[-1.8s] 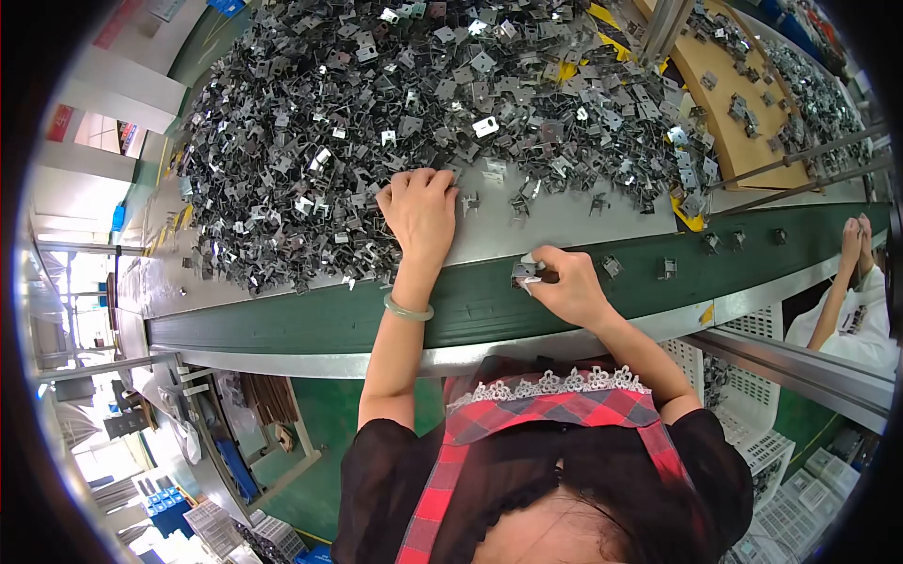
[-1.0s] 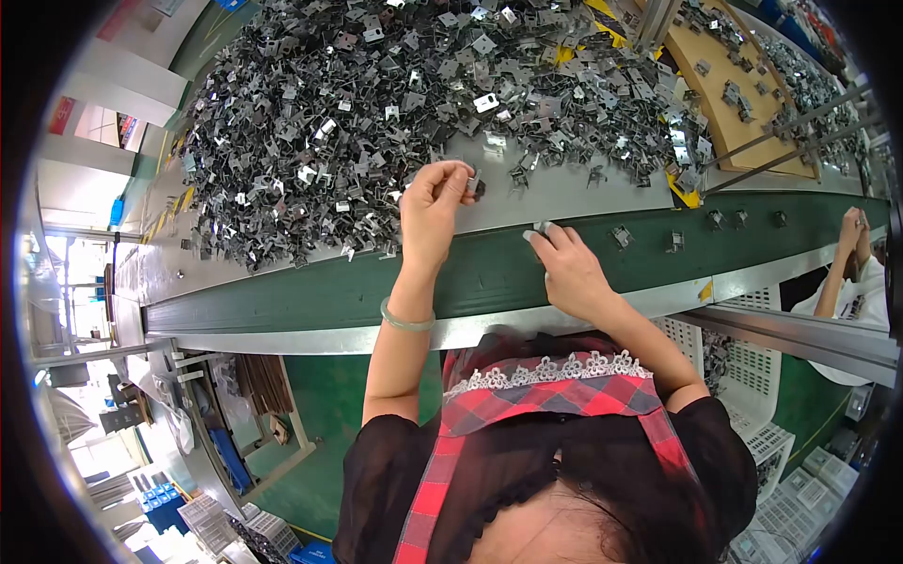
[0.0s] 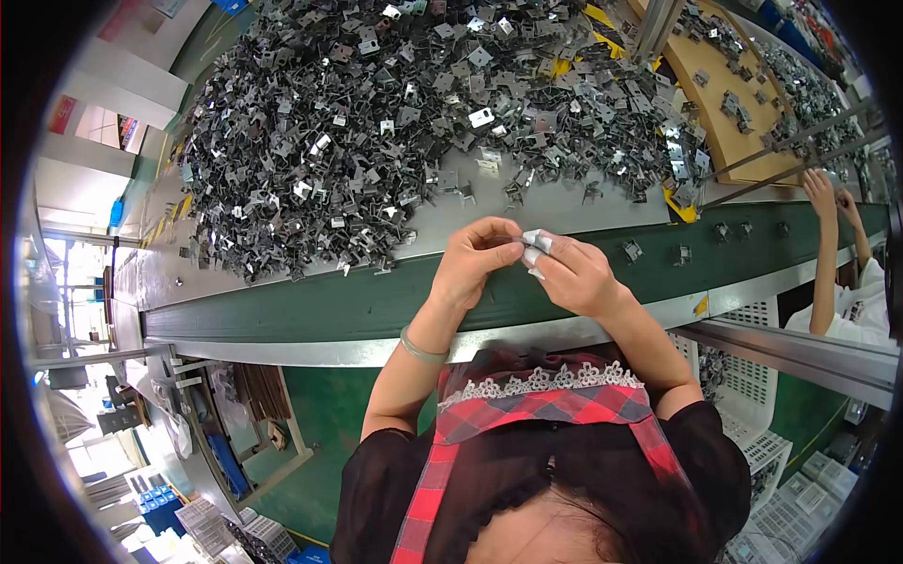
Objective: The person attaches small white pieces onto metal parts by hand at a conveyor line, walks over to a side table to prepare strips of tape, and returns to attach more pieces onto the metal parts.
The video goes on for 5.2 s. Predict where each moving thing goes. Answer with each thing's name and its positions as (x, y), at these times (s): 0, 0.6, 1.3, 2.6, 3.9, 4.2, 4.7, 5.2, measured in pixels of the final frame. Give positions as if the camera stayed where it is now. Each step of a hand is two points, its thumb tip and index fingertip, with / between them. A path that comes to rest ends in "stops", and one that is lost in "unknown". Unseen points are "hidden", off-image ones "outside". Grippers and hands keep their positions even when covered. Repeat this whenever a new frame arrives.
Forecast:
small metal bracket assembly: (525, 244) (553, 215) (521, 250) hidden hidden hidden hidden hidden
small metal bracket assembly: hidden hidden hidden (509, 221) (532, 235) (523, 242) (524, 250) (505, 236)
left hand: (516, 246)/(515, 228) (478, 167)/(480, 141) (515, 259)/(521, 227) (496, 201)/(499, 204) (447, 171)/(438, 163) (444, 214)/(433, 210) (436, 203)/(439, 184) (494, 257)/(497, 225)
right hand: (536, 260)/(531, 249) (554, 217)/(552, 199) (527, 248)/(528, 233) (506, 234)/(518, 194) (534, 239)/(531, 223) (525, 247)/(520, 229) (527, 256)/(520, 235) (521, 245)/(518, 226)

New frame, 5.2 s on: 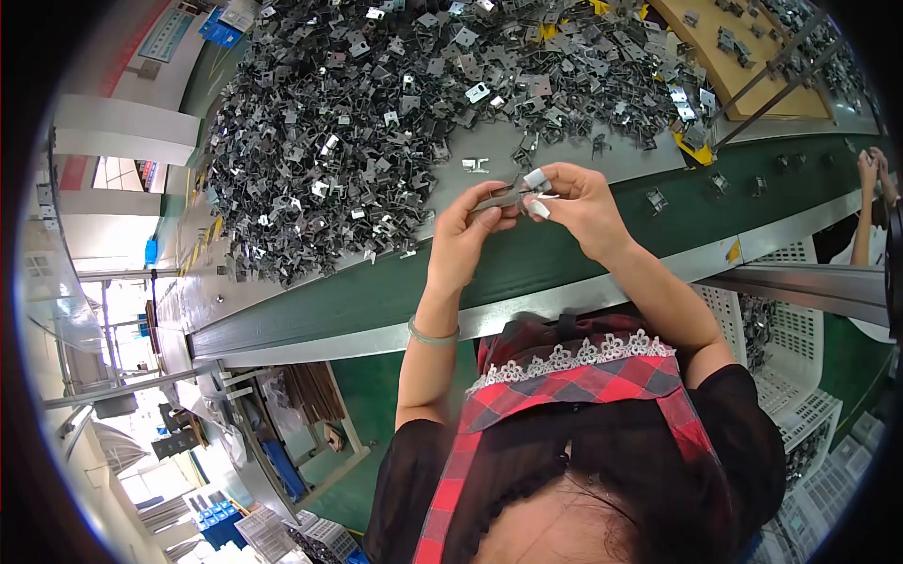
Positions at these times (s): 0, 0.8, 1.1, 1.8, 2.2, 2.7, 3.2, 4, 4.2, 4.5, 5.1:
small metal bracket assembly: (514, 199) (514, 216) (526, 215) (553, 208) (575, 194) (606, 176) (641, 155) stops
small metal bracket assembly: hidden hidden hidden (467, 158) (526, 191) (528, 184) (554, 180) (524, 200) (524, 197) (532, 208) (540, 229)
left hand: (506, 221)/(505, 190) (510, 226)/(510, 196) (513, 235)/(517, 207) (469, 162)/(458, 158) (513, 180)/(520, 178) (513, 178)/(510, 168) (482, 105)/(477, 99) (519, 212)/(525, 180) (514, 206)/(518, 178) (516, 213)/(525, 187) (451, 148)/(450, 145)
right hand: (529, 203)/(523, 186) (519, 215)/(520, 196) (527, 220)/(528, 198) (552, 218)/(536, 187) (534, 200)/(534, 165) (541, 191)/(533, 172) (557, 184)/(551, 169) (533, 197)/(530, 181) (538, 203)/(534, 182) (533, 208)/(529, 195) (548, 230)/(524, 197)

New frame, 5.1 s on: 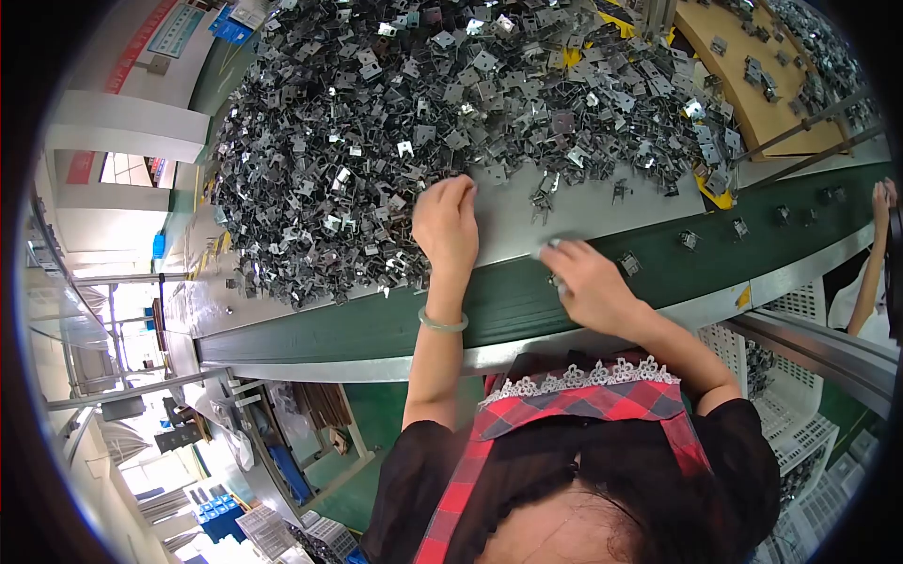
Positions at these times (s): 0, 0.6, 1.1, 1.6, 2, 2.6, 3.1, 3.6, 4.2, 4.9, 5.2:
small metal bracket assembly: (556, 279) (596, 278) (640, 276) stops
small metal bracket assembly: hidden (529, 255) (547, 225) (564, 226) (554, 235) (536, 257) (550, 240) (559, 277) (569, 280) stops
small metal bracket assembly: hidden hidden hidden hidden hidden hidden hidden hidden (516, 243) (535, 262) (528, 267)
left hand: (468, 189)/(468, 186) (522, 248)/(520, 244) (532, 227)/(533, 213) (507, 214)/(490, 193) (505, 233)/(500, 202) (536, 264)/(534, 234) (540, 255)/(544, 226) (513, 184)/(506, 177) (504, 248)/(511, 234) (527, 271)/(531, 260) (521, 270)/(518, 250)
right hand: (564, 279)/(542, 248) (545, 264)/(540, 251) (561, 231)/(553, 206) (568, 230)/(562, 213) (556, 241)/(547, 222) (547, 257)/(541, 236) (557, 238)/(553, 217) (572, 285)/(550, 261) (563, 233)/(550, 211) (544, 273)/(542, 253) (539, 279)/(533, 265)

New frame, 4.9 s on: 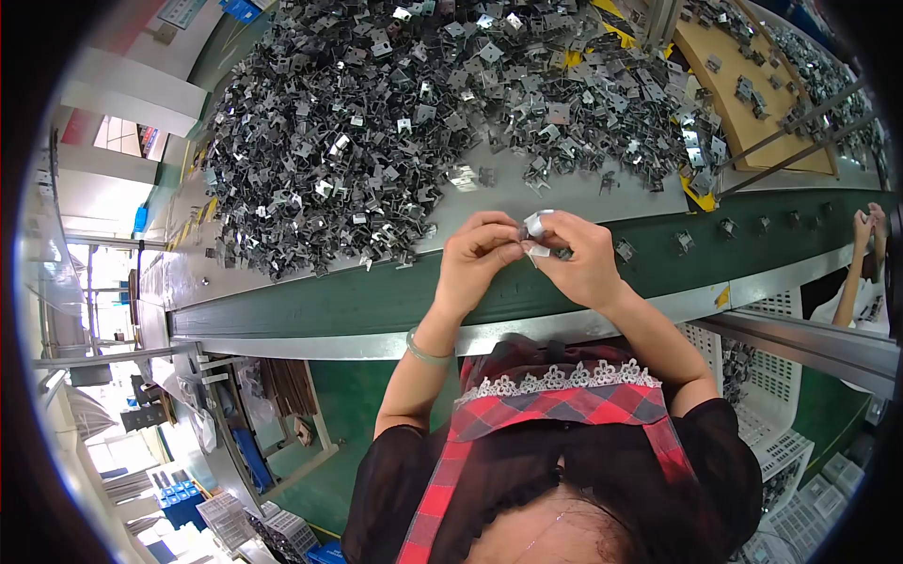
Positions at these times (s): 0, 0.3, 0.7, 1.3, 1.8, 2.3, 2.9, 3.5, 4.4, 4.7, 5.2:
small metal bracket assembly: (523, 235) (513, 234) (531, 203) (529, 209) (531, 230) (559, 221) (572, 230) hidden hidden hidden hidden
small metal bracket assembly: hidden hidden hidden hidden hidden hidden hidden (551, 211) (563, 179) (540, 199) (541, 213)
left hand: (515, 244)/(520, 234) (509, 242)/(508, 225) (498, 206)/(491, 187) (519, 233)/(527, 203) (525, 249)/(530, 219) (531, 241)/(542, 213) (531, 181)/(534, 170) (534, 231)/(541, 224) (509, 199)/(513, 172) (524, 232)/(531, 200) (525, 242)/(530, 212)
right hand: (532, 247)/(531, 226) (526, 253)/(522, 236) (532, 221)/(528, 207) (539, 225)/(537, 205) (536, 237)/(542, 227) (558, 231)/(563, 215) (567, 258)/(551, 230) (548, 244)/(551, 224) (554, 212)/(552, 193) (544, 222)/(542, 205) (551, 221)/(551, 205)

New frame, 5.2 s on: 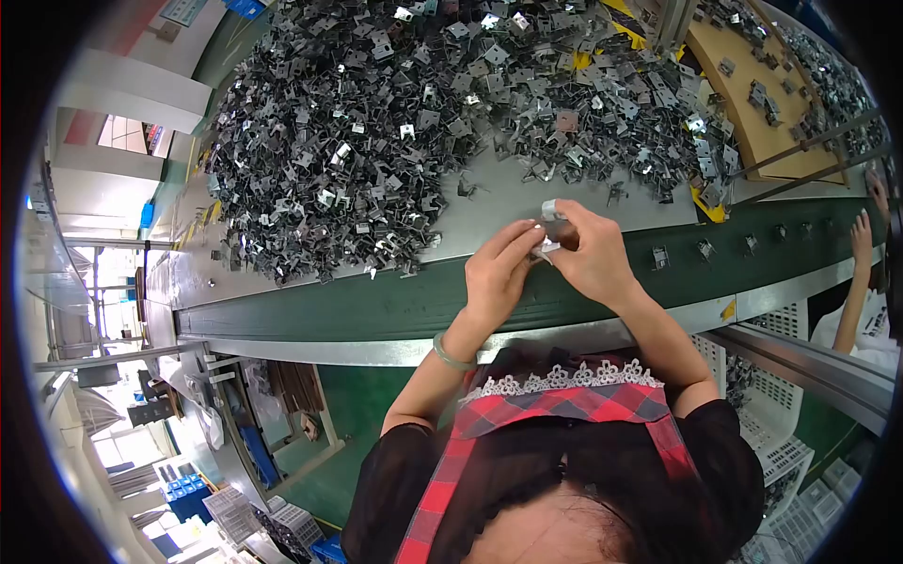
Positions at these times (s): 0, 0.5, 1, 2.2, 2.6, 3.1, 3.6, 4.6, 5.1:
small metal bracket assembly: (545, 243) (551, 250) (574, 259) (574, 259) (574, 259) hidden hidden hidden hidden
small metal bracket assembly: hidden hidden (537, 228) (550, 229) (549, 214) (530, 252) (542, 259) (562, 274) (562, 274)
left hand: (529, 255)/(535, 226) (474, 191)/(474, 182) (523, 232)/(523, 216) (483, 162)/(470, 147) (480, 188)/(484, 159) (526, 257)/(530, 226) (518, 260)/(535, 233) outside/(202, 550) outside
right hand: (557, 235)/(556, 219) (560, 262)/(555, 241) (539, 232)/(538, 208) (554, 229)/(549, 213) (550, 221)/(545, 199) (538, 249)/(537, 234) (540, 256)/(537, 238) (575, 283)/(566, 247) (561, 321)/(552, 289)

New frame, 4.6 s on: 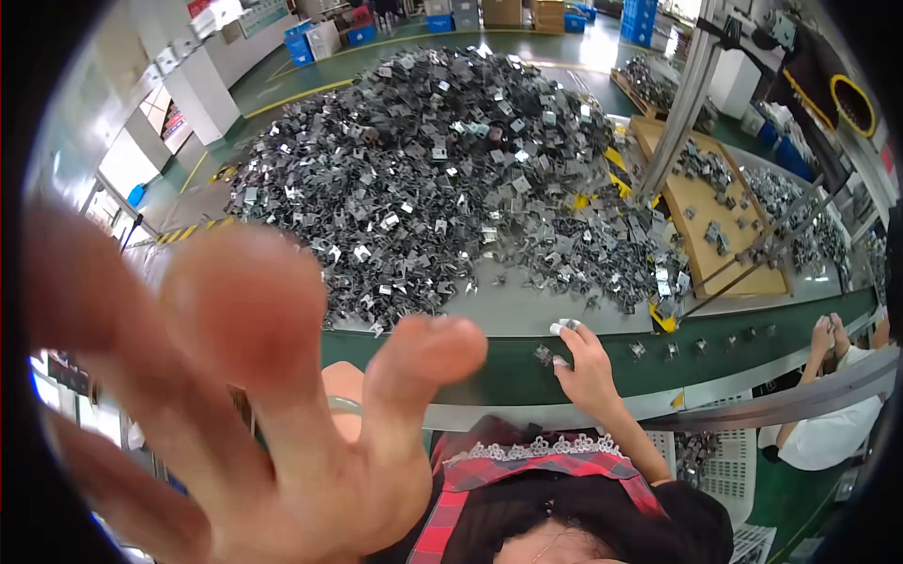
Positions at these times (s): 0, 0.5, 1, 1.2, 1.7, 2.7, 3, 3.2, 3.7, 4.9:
white tape strip: hidden hidden hidden hidden hidden (285, 538) (200, 531) (161, 535) (136, 445) (150, 376)
left hand: (396, 477)/(296, 436) outside outside outside unknown
right hand: (559, 360)/(557, 330) (548, 384)/(547, 355) (553, 395)/(554, 365) (556, 390)/(556, 361) (513, 406)/(500, 380) (275, 507)/(248, 498) (199, 529)/(173, 519) (152, 539)/(135, 540) (170, 416)/(171, 411) (146, 373)/(149, 376)

